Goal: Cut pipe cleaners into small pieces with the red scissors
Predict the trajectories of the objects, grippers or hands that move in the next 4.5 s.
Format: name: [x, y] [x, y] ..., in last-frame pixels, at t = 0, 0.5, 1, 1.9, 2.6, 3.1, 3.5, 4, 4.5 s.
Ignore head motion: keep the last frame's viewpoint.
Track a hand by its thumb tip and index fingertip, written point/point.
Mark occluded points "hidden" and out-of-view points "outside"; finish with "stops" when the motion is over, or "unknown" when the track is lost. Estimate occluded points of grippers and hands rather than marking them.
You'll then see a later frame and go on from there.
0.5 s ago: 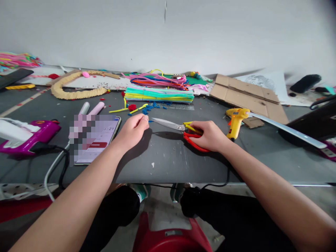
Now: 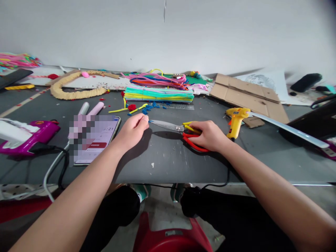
red and yellow scissors: [183, 130] [182, 130] [183, 130] [185, 128] [184, 130] [182, 130] [181, 130] [181, 130] [187, 124]

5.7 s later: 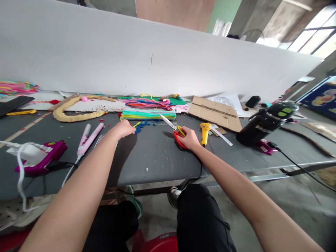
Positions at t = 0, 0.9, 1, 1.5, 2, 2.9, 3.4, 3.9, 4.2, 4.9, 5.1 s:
left hand: [137, 131]/[133, 130] [145, 132]/[143, 129] [150, 127]/[146, 126] [156, 117]/[156, 120] [153, 118]/[152, 122] stops

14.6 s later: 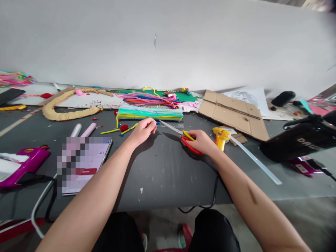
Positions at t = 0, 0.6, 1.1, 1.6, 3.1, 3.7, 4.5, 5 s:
left hand: [158, 122]/[155, 129] [158, 122]/[156, 129] [158, 123]/[156, 129] [158, 122]/[156, 128] [158, 124]/[156, 130] [156, 122]/[155, 131] [123, 142]/[122, 148] [125, 139]/[123, 142]

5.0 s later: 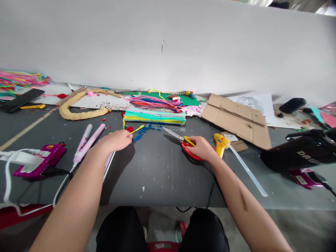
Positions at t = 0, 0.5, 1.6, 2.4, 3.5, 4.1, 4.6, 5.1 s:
red and yellow scissors: [183, 139] [182, 140] [188, 133] [187, 133] [186, 134] [184, 136] [180, 138] [180, 138]
left hand: [131, 140]/[129, 143] [146, 125]/[141, 133] [153, 117]/[162, 121] [158, 126]/[157, 129] [158, 121]/[157, 122] [157, 119]/[154, 127] [156, 115]/[150, 126] [159, 116]/[151, 126]
right hand: [185, 145]/[192, 148] [184, 146]/[191, 148] [187, 139]/[192, 142] [186, 139]/[192, 142] [186, 140]/[190, 141] [185, 141]/[190, 144] [182, 145]/[187, 147] [182, 145]/[188, 147]

